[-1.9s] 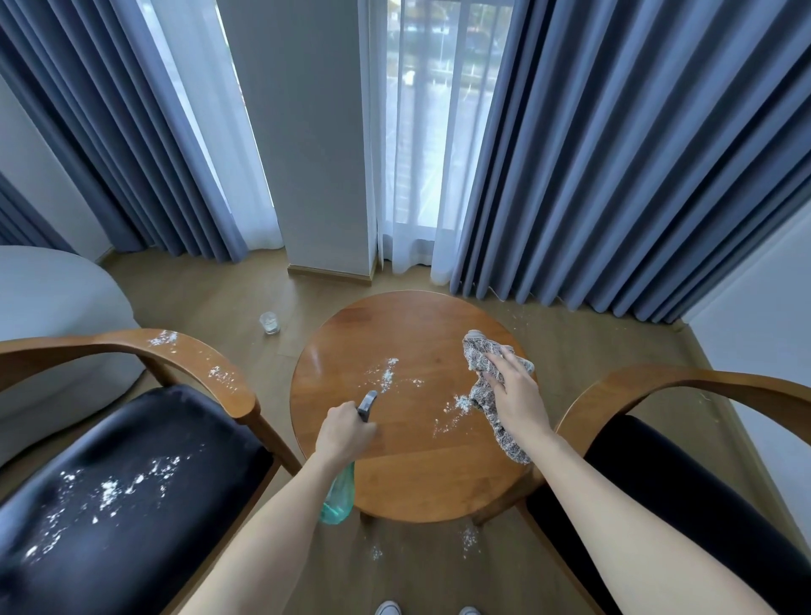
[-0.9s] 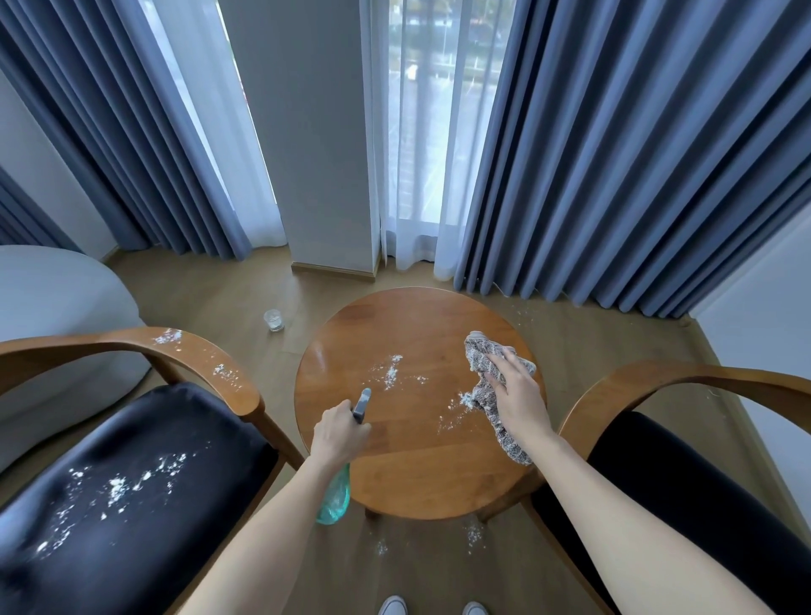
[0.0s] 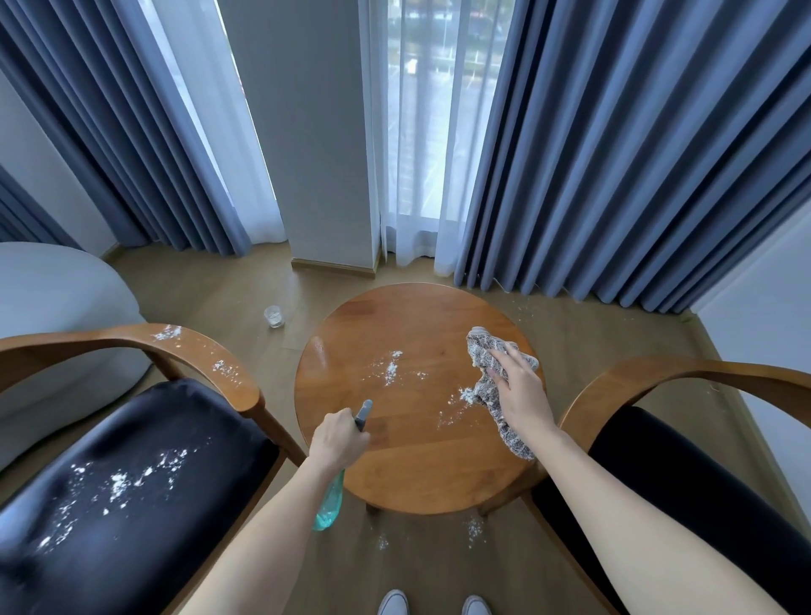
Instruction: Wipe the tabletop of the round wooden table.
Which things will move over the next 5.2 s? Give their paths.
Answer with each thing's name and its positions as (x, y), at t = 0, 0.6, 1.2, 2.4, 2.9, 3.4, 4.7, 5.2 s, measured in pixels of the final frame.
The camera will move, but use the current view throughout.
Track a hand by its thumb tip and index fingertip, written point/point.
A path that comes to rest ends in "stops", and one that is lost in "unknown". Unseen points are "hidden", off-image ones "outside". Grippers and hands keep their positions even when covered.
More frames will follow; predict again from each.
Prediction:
teal spray bottle: (333, 489) (337, 489) (339, 493) (340, 509) (375, 441) (387, 360) (376, 481) (379, 487)
grey patterned cleaning cloth: (502, 384) (505, 387) (508, 390) (518, 410) (508, 401) (511, 355) (528, 389) (513, 419)
left hand: (358, 431)/(354, 434) (366, 431)/(360, 433) (367, 432)/(360, 436) (378, 452)/(373, 452) (390, 393)/(398, 374) (397, 312)/(405, 292) (402, 423)/(400, 423) (389, 420)/(388, 413)
right hand: (491, 369)/(490, 346) (495, 371)/(493, 348) (499, 376)/(497, 352) (510, 392)/(510, 368) (498, 384)/(498, 359) (499, 338)/(498, 313) (520, 373)/(517, 348) (505, 410)/(496, 389)

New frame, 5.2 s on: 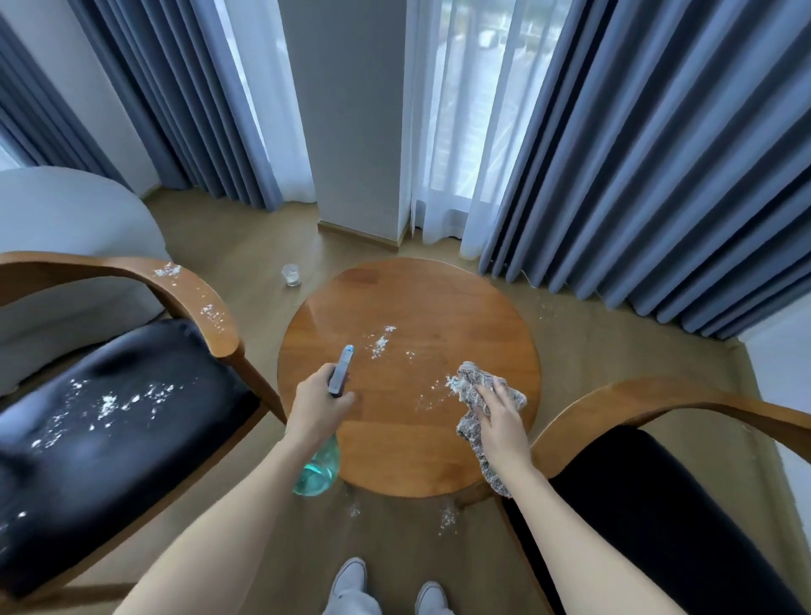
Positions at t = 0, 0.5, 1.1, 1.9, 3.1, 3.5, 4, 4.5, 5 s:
teal spray bottle: (321, 458) (343, 526) (304, 556) (267, 547) (389, 421) (407, 384) (411, 335) (395, 310) (404, 325)
grey patterned cleaning cloth: (485, 416) (466, 459) (402, 455) (345, 445) (485, 403) (499, 365) (494, 322) (472, 288) (494, 312)
left hand: (347, 392)/(348, 384) (356, 462)/(359, 452) (316, 490)/(315, 476) (281, 477)/(277, 464) (402, 374)/(406, 365) (420, 343)/(422, 336) (427, 300)/(430, 294) (411, 278)/(413, 272) (422, 291)/(426, 284)
right hand: (478, 404)/(475, 381) (458, 455)/(452, 430) (388, 468)/(381, 437) (327, 448)/(320, 420) (463, 394)/(480, 374) (478, 359)/(491, 340) (474, 317)/(483, 301) (454, 282)/(462, 269) (475, 305)/(485, 291)

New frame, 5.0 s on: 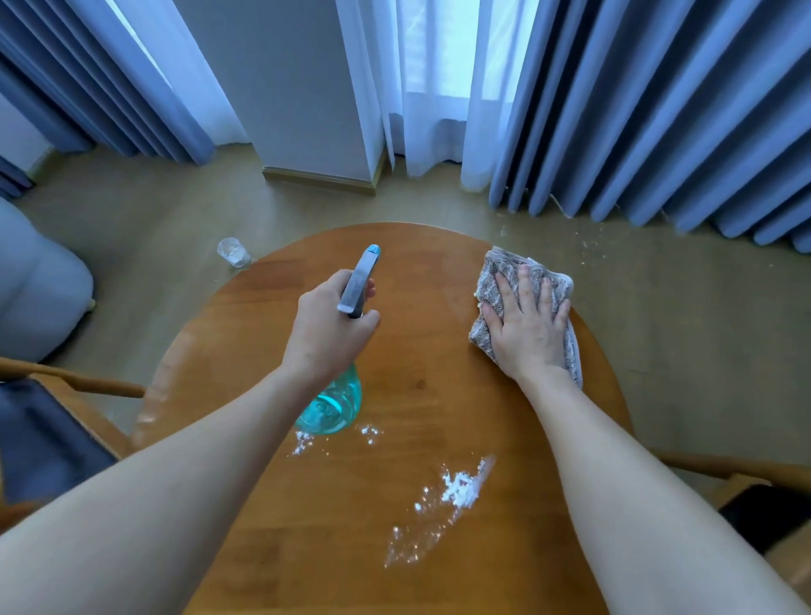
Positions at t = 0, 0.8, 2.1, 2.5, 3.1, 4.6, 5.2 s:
teal spray bottle: (333, 396) outside outside outside outside outside outside
grey patterned cleaning cloth: (525, 312) (502, 483) outside outside (448, 556) (278, 411) (160, 582)
left hand: (367, 309)/(374, 292) outside/(277, 588) outside outside outside/(180, 612) (14, 549)/(20, 524) outside
right hand: (487, 303)/(503, 270) (458, 480)/(474, 429) outside outside/(252, 605) (411, 553)/(420, 493) (238, 415)/(249, 369) (109, 607)/(107, 545)

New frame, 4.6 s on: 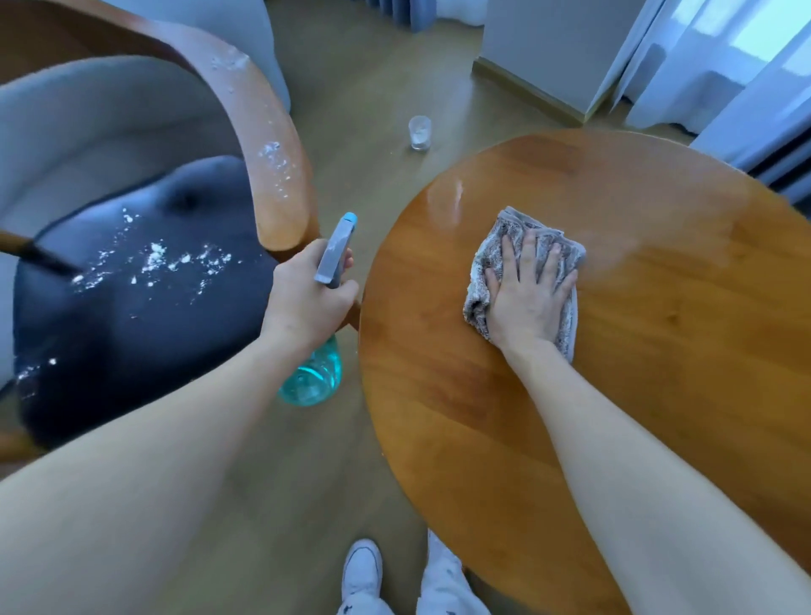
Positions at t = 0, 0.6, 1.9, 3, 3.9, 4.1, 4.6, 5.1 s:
teal spray bottle: (314, 369) (211, 475) outside (282, 607) (292, 571) (252, 586) (259, 609) outside
grey patterned cleaning cloth: (525, 281) (390, 365) (595, 585) (466, 499) (542, 497) (488, 459) (440, 483) (540, 567)
left hand: (343, 277)/(349, 261) (244, 382)/(254, 359) (464, 529)/(469, 508) (338, 498)/(340, 476) (347, 466)/(352, 444) (302, 481)/(305, 454) (321, 502)/(322, 478) (401, 557)/(404, 541)
right hand: (491, 268)/(512, 233) (350, 362)/(360, 316) (558, 577)/(567, 520) (425, 505)/(436, 456) (507, 469)/(546, 435) (454, 440)/(486, 400) (427, 507)/(407, 459) (526, 577)/(502, 541)

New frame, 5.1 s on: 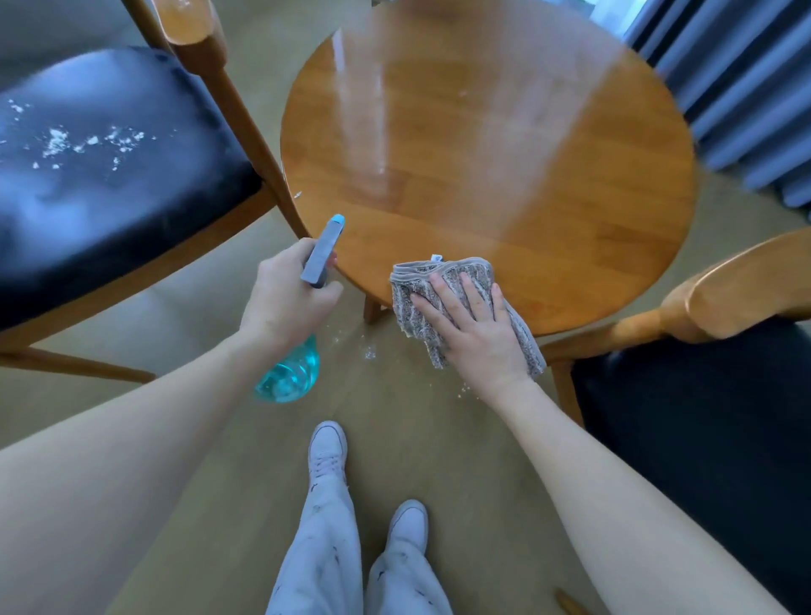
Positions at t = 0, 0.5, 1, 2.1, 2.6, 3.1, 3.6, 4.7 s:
teal spray bottle: (291, 365) (198, 339) (132, 245) (269, 133) (317, 71) (420, 59) (430, 77) (275, 89)
grey patterned cleaning cloth: (459, 312) (375, 260) (315, 160) (365, 48) (436, 17) (571, 35) (626, 75) (454, 57)
left hand: (335, 273)/(336, 262) (228, 246)/(225, 231) (163, 173)/(171, 155) (304, 81)/(312, 63) (355, 24)/(360, 3) (456, 7)/outside (470, 24)/(478, 13) (308, 23)/(311, 10)
right hand: (452, 335)/(424, 289) (337, 280)/(347, 226) (279, 162)/(293, 115) (331, 35)/(336, 19) outside (550, 12)/outside (603, 55)/(624, 40) (425, 46)/(435, 18)

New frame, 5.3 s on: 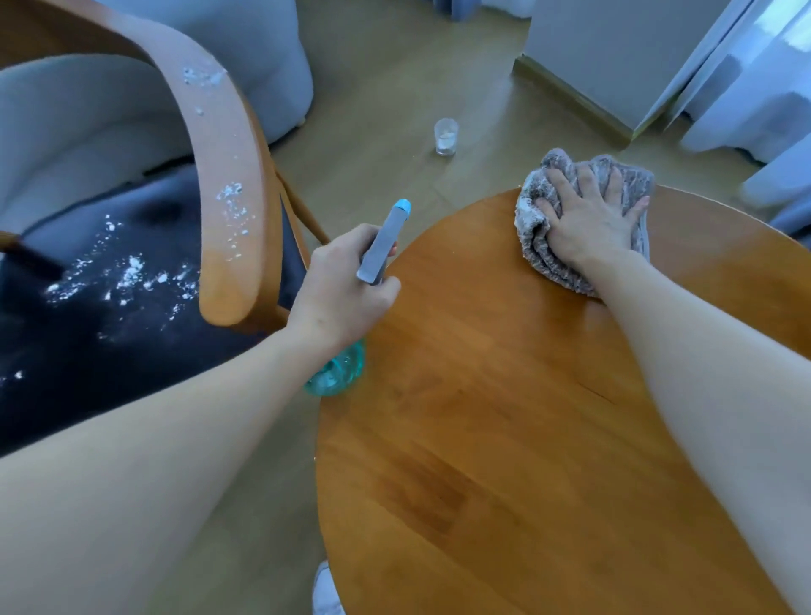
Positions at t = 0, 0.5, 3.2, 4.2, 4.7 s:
teal spray bottle: (338, 363) (279, 431) outside outside hidden
grey patterned cleaning cloth: (582, 222) (471, 249) outside outside outside
left hand: (388, 266)/(394, 243) (328, 333)/(331, 302) outside outside unknown
right hand: (541, 196)/(550, 167) (420, 238)/(422, 214) outside outside outside

